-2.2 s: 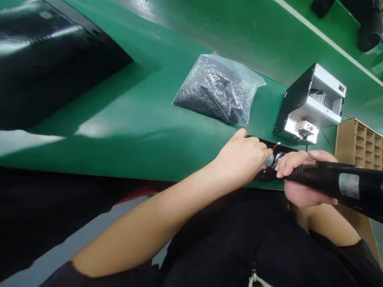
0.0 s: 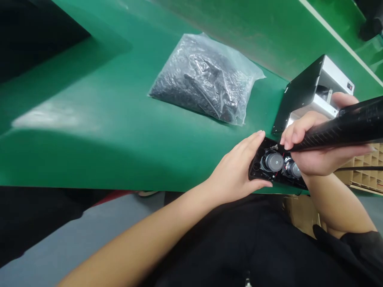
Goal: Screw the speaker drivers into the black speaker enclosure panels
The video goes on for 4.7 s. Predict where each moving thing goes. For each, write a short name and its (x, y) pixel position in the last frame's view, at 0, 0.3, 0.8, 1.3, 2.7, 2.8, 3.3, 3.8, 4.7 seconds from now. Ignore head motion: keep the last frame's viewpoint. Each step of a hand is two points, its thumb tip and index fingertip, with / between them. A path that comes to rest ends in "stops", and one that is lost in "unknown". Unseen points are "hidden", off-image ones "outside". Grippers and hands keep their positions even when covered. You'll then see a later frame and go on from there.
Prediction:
black electric screwdriver: (341, 129) (330, 131) (332, 134) (346, 127) outside outside outside outside outside
left hand: (270, 186)/(265, 132) (272, 187)/(266, 132) (273, 187)/(266, 132) (272, 187)/(265, 132) (267, 182)/(262, 131) (266, 182)/(261, 130) (266, 187)/(260, 130) (295, 178)/(299, 174) (283, 189)/(280, 190)
right hand: outside/(338, 97) (381, 150)/(333, 97) (363, 166)/(316, 115) (341, 165)/(297, 119) outside outside outside unknown

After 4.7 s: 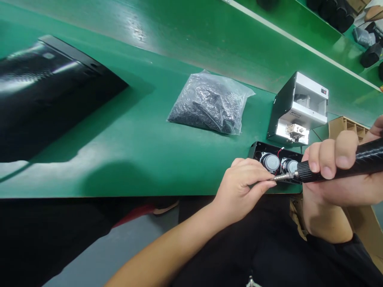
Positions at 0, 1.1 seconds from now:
black electric screwdriver: (347, 162) (295, 159)
left hand: (275, 180)/(274, 182) (263, 185)/(258, 140)
right hand: outside (343, 187)/(294, 138)

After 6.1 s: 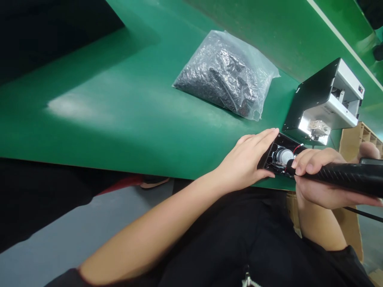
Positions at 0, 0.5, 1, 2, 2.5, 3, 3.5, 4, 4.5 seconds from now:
black electric screwdriver: (344, 175) (343, 175) (342, 174) (344, 175) (343, 177) (343, 178) (344, 188) (355, 185) outside
black speaker enclosure with two fitted drivers: (290, 158) (290, 158) (290, 158) (290, 157) (290, 158) (290, 158) (290, 158) (285, 156) (288, 168)
left hand: (270, 177)/(281, 129) (271, 177)/(282, 129) (271, 177)/(282, 129) (272, 176)/(282, 130) (271, 176)/(282, 130) (271, 176)/(282, 129) (273, 177)/(281, 131) (272, 175)/(281, 131) (257, 183)/(272, 143)

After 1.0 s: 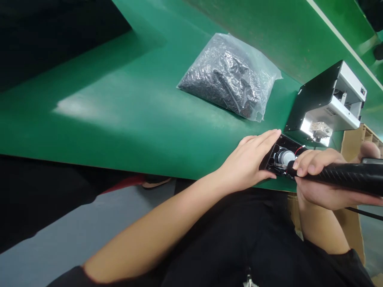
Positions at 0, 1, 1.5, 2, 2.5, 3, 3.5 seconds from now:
black electric screwdriver: (344, 175) (346, 176) (346, 178) (345, 180) (347, 189) (357, 186) outside
black speaker enclosure with two fitted drivers: (291, 159) (291, 158) (292, 159) (291, 159) (291, 159) (287, 157) (290, 169)
left hand: (272, 178)/(284, 130) (273, 177)/(284, 131) (272, 177)/(284, 131) (273, 177)/(284, 130) (274, 178)/(283, 132) (274, 176)/(283, 132) (258, 184)/(274, 144)
right hand: outside/(351, 143) outside/(374, 148) unknown

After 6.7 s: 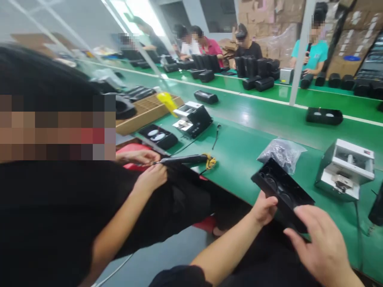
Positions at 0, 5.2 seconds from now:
black speaker enclosure panel: (282, 191) (322, 198)
right hand: (291, 228)/(298, 207) outside

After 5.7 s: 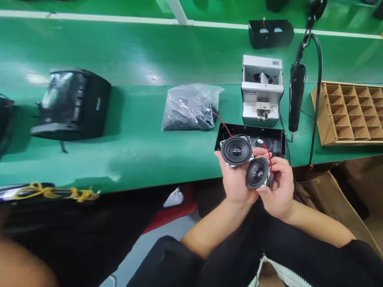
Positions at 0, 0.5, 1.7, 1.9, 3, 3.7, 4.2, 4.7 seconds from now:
round speaker driver with red wire: (236, 151) hidden (236, 143) (242, 141) (240, 144) (241, 144) (240, 141) hidden
round speaker driver with red wire: (258, 173) (273, 141) (278, 135) (275, 136) (271, 138) (272, 137) (272, 136) (274, 134)
right hand: (263, 191)/(273, 166) (270, 154)/(266, 136) (277, 143)/(276, 129) (276, 145)/(276, 129) (275, 145)/(272, 133) (275, 143)/(272, 131) (274, 143)/(274, 129) (277, 141)/(276, 127)

